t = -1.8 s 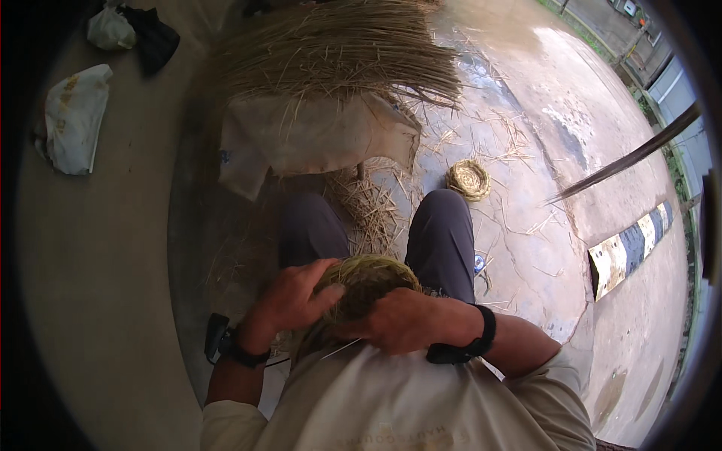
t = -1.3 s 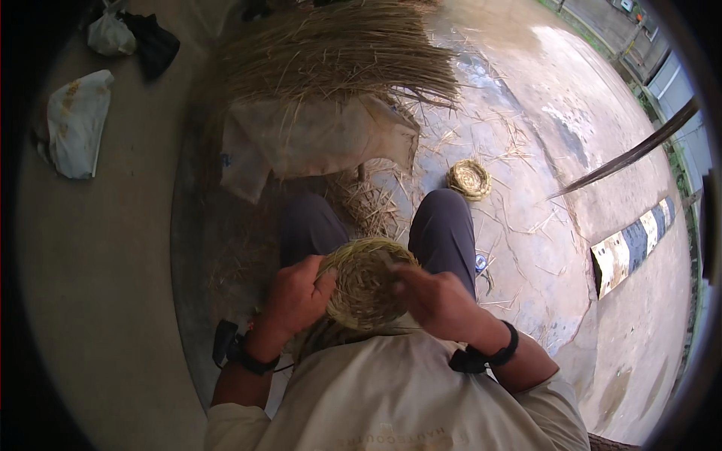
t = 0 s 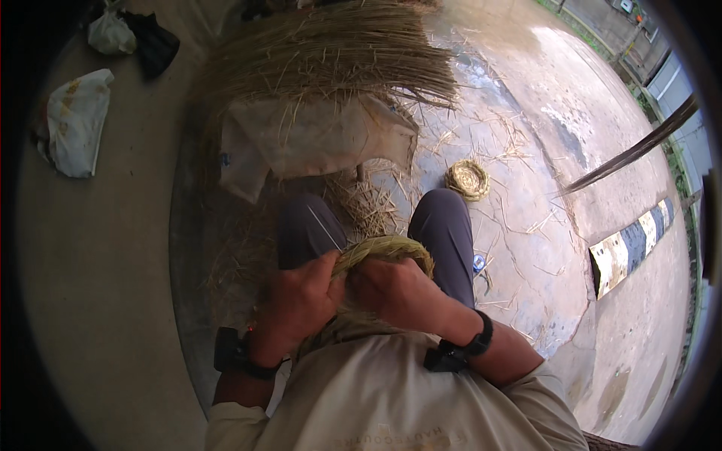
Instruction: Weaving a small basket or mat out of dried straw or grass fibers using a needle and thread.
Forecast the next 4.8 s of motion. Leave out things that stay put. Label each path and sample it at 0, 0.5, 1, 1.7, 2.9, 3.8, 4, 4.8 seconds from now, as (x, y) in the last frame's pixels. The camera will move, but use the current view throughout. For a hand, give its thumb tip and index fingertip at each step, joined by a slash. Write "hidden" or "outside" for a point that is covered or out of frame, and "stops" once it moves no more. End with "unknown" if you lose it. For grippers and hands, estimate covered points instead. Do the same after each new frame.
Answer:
unfinished coiled straw basket: (379, 276) (388, 286) (353, 292) (363, 304) (464, 237) (465, 266) (468, 265) (462, 264)
long metal needle with thread: (326, 231) hidden hidden (422, 240) hidden hidden hidden hidden
left hand: (338, 277)/(335, 253) (356, 284)/(360, 261) (318, 281)/(319, 258) (335, 285)/(337, 266) (307, 238)/(309, 229) (367, 61)/(370, 50) (369, 65)/(372, 60) (362, 64)/(375, 51)
right hand: (358, 293)/(357, 285) (360, 211)/(362, 211) (500, 145)/(474, 135) (431, 251)/(424, 236) (480, 223)/(464, 224) (496, 248)/(487, 243) stops

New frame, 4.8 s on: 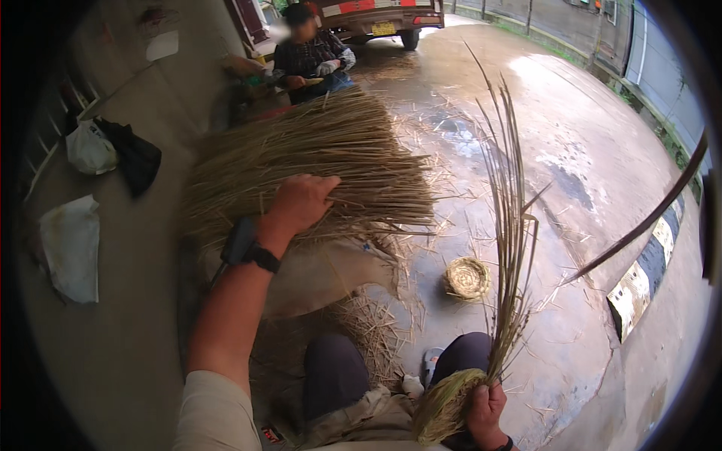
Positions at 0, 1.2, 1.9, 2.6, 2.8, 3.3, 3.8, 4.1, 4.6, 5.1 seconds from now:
unfinished coiled straw basket: (448, 406) (433, 395) (379, 428) (374, 444) (376, 443) (380, 442) (375, 447) stops
handful of dried straw stalks: (316, 203) (292, 376) (295, 433) (286, 438) (285, 434) (275, 422) (267, 419) (264, 418) (266, 420) (274, 424)
left hand: (325, 200)/(336, 180) (321, 370)/(330, 363) (354, 424)/(350, 424) (357, 437)/(346, 420) (358, 437)/(345, 423) (356, 441)/(336, 424) (336, 425)/(324, 418) (341, 427)/(334, 413) (343, 423)/(336, 411) (355, 423)/(344, 412)
right hand: (483, 384)/(474, 378) (466, 377)/(462, 375) (402, 420)/(411, 407) (365, 416)/(362, 400) (359, 416)/(355, 403) (368, 405)/(369, 404) (360, 409)/(372, 409) (363, 405)/(366, 407) (363, 414)/(361, 412) (363, 422)/(361, 417)

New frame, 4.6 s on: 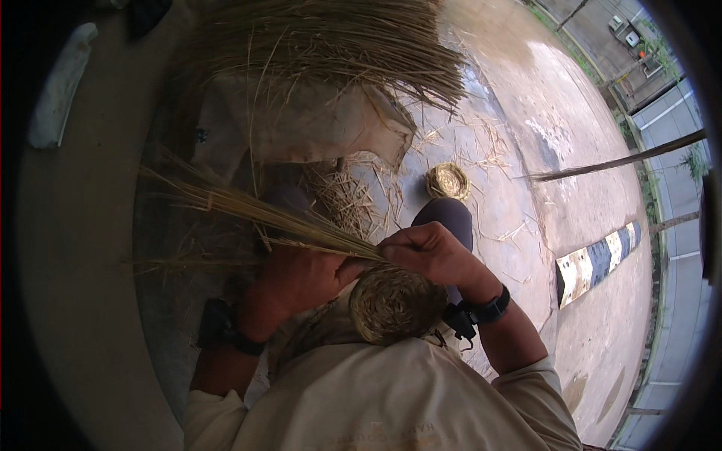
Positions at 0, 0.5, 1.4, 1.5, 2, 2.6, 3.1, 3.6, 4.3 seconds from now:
unfinished coiled straw basket: (395, 303) (395, 305) (393, 307) (394, 308) (411, 305) (413, 309) (410, 297) (399, 274) (410, 276)
long metal needle with thread: hidden hidden (383, 259) (384, 269) (466, 234) (412, 296) (359, 346) (429, 272) (387, 283)
left hand: (365, 263)/(355, 249) (371, 270)/(360, 255) (366, 285)/(361, 267) (368, 288)/(359, 274) (373, 288)/(366, 281) (381, 293)/(379, 282) (385, 281)/(381, 267) (366, 261)/(358, 252) (377, 273)/(369, 263)
right hand: (388, 254)/(381, 255) (387, 264)/(381, 261) (389, 282)/(389, 265) (392, 285)/(386, 268) (466, 242)/(458, 243) (435, 256)/(420, 244) (390, 349)/(384, 345) (430, 308)/(428, 294) (401, 314)/(398, 298)

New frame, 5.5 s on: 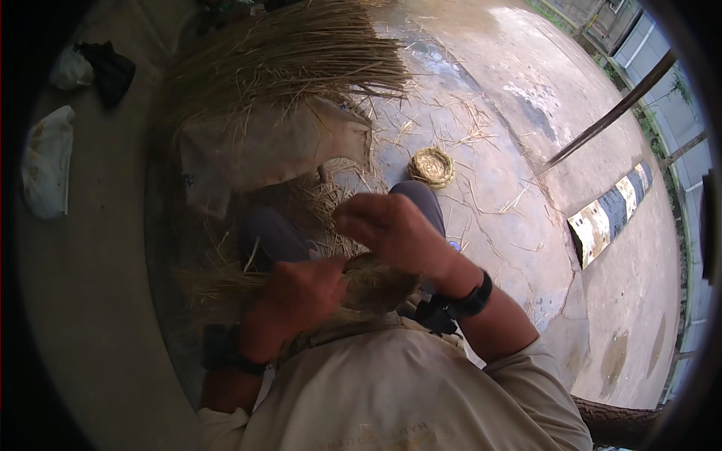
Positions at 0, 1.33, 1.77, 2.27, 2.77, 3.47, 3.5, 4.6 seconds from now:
unfinished coiled straw basket: (376, 284) (331, 310) (337, 307) (327, 296) (324, 285) (348, 283) (346, 286) (354, 298)
long metal needle with thread: hidden (416, 253) (365, 299) (304, 347) (322, 275) (295, 264) (294, 264) hidden
left hand: (344, 283)/(341, 268) (288, 301)/(288, 282) (299, 291)/(299, 271) (300, 287)/(295, 273) (283, 278)/(277, 272) (300, 283)/(290, 275) (303, 285)/(294, 276) (318, 285)/(312, 278)
right hand: (342, 221)/(338, 212) (420, 262)/(417, 259) (359, 229)/(339, 212) (334, 344)/(311, 333) (354, 305)/(342, 293) (329, 307)/(332, 303) (325, 305)/(328, 301) (309, 218)/(305, 221)

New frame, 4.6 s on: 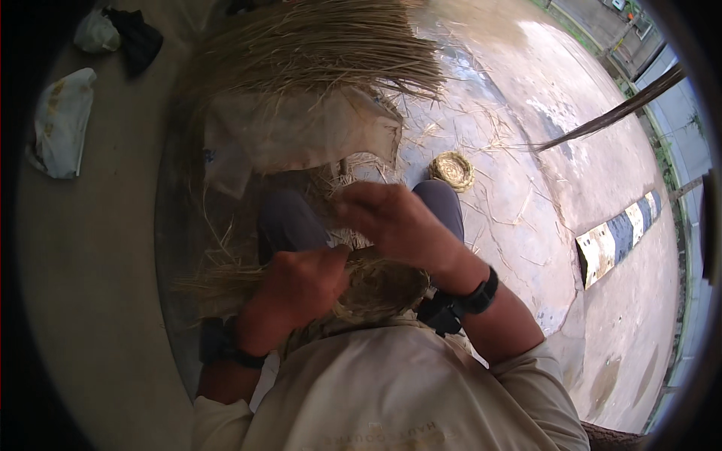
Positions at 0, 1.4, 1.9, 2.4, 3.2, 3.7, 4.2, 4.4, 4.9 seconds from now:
unfinished coiled straw basket: (379, 286) (362, 296) (354, 285) (346, 277) (368, 281) (355, 269) (353, 263) (354, 262) (378, 289)
long metal needle with thread: hidden hidden (312, 333) (339, 270) (317, 254) (288, 225) (280, 218) (282, 217) (332, 216)
left hand: (344, 271)/(339, 262) (323, 276)/(325, 254) (322, 272)/(315, 261) (302, 264)/(295, 258) (325, 277)/(316, 267) (313, 267)/(306, 251) (309, 258)/(300, 245) (312, 258)/(303, 244) (339, 274)/(340, 256)
right hand: (349, 201)/(342, 203) (346, 214)/(335, 201) (350, 335)/(335, 326) (378, 303)/(366, 286) (347, 297)/(352, 294) (349, 280)/(342, 286) (352, 295)/(355, 292) (342, 296)/(347, 291) (343, 236)/(349, 229)

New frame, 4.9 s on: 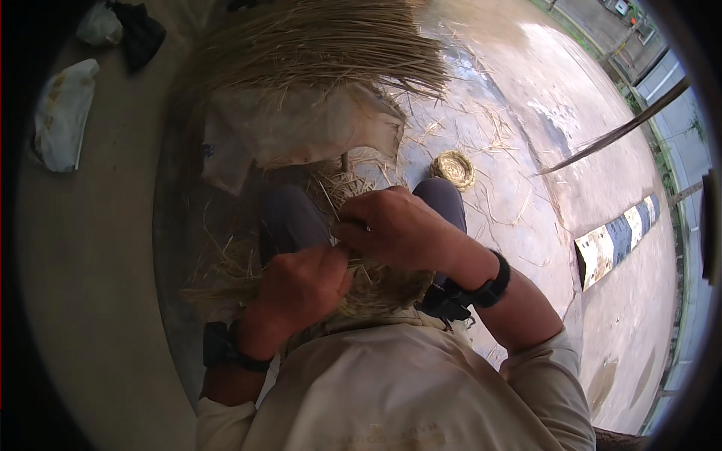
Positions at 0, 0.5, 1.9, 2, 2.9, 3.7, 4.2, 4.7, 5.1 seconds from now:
unfinished coiled straw basket: (381, 286) (372, 283) (358, 284) (362, 283) (373, 272) stops
long metal needle with thread: (335, 212) hidden hidden (334, 222) (343, 239) (365, 232) (359, 222) (359, 214) hidden
left hand: (341, 271)/(343, 253) (333, 272)/(335, 249) (321, 266)/(345, 248) (325, 267)/(349, 250) (344, 285)/(379, 267) (348, 280)/(382, 264) (344, 275)/(387, 263) (347, 277)/(387, 263) (337, 279)/(377, 265)
right hand: (347, 232)/(352, 225) (396, 155)/(368, 159) (360, 222)/(346, 228) (346, 234)/(332, 243) (359, 247)/(343, 259) (384, 242)/(383, 252) (385, 241)/(389, 240) (379, 237)/(383, 247) (470, 167)/(464, 174)

